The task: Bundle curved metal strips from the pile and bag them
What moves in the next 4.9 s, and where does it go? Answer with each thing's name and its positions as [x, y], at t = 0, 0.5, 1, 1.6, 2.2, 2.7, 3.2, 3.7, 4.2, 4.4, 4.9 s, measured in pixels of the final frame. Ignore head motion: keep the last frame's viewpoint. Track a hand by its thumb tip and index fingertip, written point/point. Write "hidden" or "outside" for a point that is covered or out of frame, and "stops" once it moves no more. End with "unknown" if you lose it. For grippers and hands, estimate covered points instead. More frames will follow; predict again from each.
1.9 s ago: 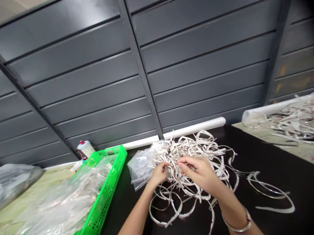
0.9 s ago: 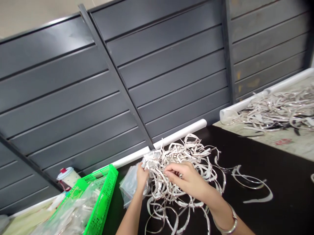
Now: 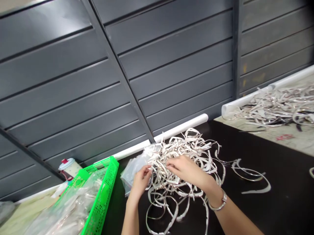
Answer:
bundle of curved metal strips: hidden hidden hidden [145, 163] [142, 168] [142, 168] [139, 165] [140, 168] [139, 165] [154, 165] [138, 165]
left hand: [151, 173]/[152, 168] [146, 187]/[151, 180] [149, 189]/[152, 181] [139, 170]/[135, 160] [138, 173]/[138, 165] [141, 173]/[139, 168] [139, 172]/[139, 166] [144, 176]/[147, 170] [143, 175]/[146, 173] [151, 178]/[157, 177] [137, 174]/[142, 178]
right hand: [170, 165]/[171, 172] outside/[150, 220] [165, 205]/[161, 210] [177, 151]/[174, 151] [175, 157]/[171, 158] [171, 160]/[168, 157] [167, 167]/[167, 171] [150, 184]/[144, 184] [166, 180]/[155, 184] [158, 186]/[151, 190] [165, 163]/[160, 164]

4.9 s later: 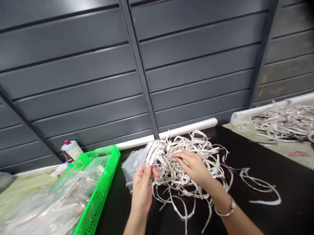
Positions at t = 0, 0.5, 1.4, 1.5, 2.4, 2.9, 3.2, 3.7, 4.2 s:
bundle of curved metal strips: [152, 155] [154, 155] [150, 154] [151, 154] [159, 156] [159, 160] [157, 160] [154, 158] [152, 160]
left hand: [152, 165]/[155, 169] [148, 161]/[155, 166] [151, 163]/[154, 159] [151, 163]/[155, 159] [164, 172]/[168, 175] [165, 173]/[170, 180] [163, 172]/[168, 178] [161, 168]/[166, 170] [158, 167]/[159, 168]
right hand: [178, 159]/[172, 159] [169, 168]/[170, 169] [172, 161]/[168, 163] [175, 161]/[170, 163] [168, 168]/[166, 168] [180, 153]/[178, 153] [186, 157]/[186, 152] [182, 151]/[178, 151] [163, 183]/[157, 179]

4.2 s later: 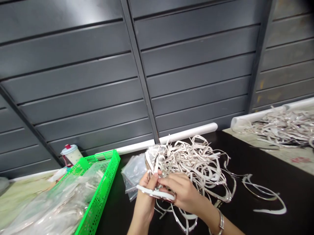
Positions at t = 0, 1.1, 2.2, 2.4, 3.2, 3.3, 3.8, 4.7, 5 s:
bundle of curved metal strips: [153, 164] [160, 164] [176, 172] [173, 177] [170, 179] [171, 179] [171, 180] [172, 179] [176, 169]
left hand: [159, 172]/[160, 173] [165, 179]/[167, 173] [183, 198]/[186, 203] [183, 205]/[190, 210] [181, 199]/[192, 208] [178, 194]/[193, 209] [182, 199]/[191, 211] [184, 209]/[190, 207] [177, 191]/[179, 188]
right hand: [164, 189]/[157, 184] [168, 183]/[168, 191] [169, 175]/[164, 180] [167, 179]/[161, 184] [167, 179]/[157, 178] [167, 180]/[157, 179] [169, 177]/[159, 178] [167, 175]/[161, 178] [172, 164]/[168, 166]

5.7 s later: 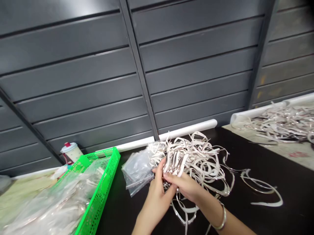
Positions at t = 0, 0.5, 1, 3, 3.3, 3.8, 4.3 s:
bundle of curved metal strips: [175, 164] [177, 163] [177, 166] [211, 156] [194, 156] [186, 157] [188, 166]
clear plastic zip bag: hidden hidden hidden hidden [148, 150] [156, 156] [172, 177]
left hand: [173, 184]/[164, 160] [166, 176]/[159, 158] [166, 176]/[157, 160] unknown
right hand: [164, 175]/[157, 166] [170, 173]/[161, 171] [168, 177]/[157, 165] [194, 154]/[185, 157] [174, 155]/[171, 159] [173, 159]/[173, 167] [166, 186]/[170, 185]

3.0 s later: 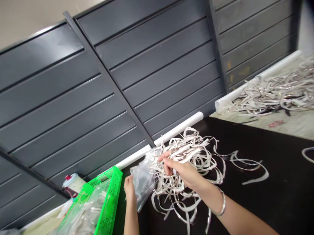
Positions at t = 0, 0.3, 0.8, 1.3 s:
bundle of curved metal strips: [179, 155] [176, 157] [168, 160] [169, 169]
clear plastic zip bag: hidden [134, 163] [144, 166] [157, 183]
right hand: [163, 158]/[160, 162] [157, 161]/[157, 165] [156, 165]/[160, 172] [152, 193]/[156, 191]

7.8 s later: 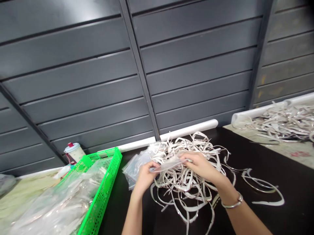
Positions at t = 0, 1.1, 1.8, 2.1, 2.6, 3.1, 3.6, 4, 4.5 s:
bundle of curved metal strips: [170, 171] [175, 182] [168, 189] [180, 170] [103, 148] hidden hidden hidden hidden
clear plastic zip bag: [170, 167] [175, 179] [167, 184] [179, 164] [99, 146] hidden hidden hidden hidden
left hand: [160, 167]/[159, 169] [172, 171]/[175, 182] [147, 158]/[150, 162] [166, 168]/[167, 158] [108, 145]/[111, 150] unknown
right hand: [182, 161]/[179, 165] [175, 169]/[176, 175] [179, 163]/[177, 162] [188, 147]/[188, 154] [204, 142]/[200, 142] [197, 147]/[192, 147] [191, 156]/[188, 156] [180, 167]/[177, 158] [185, 152]/[181, 152]

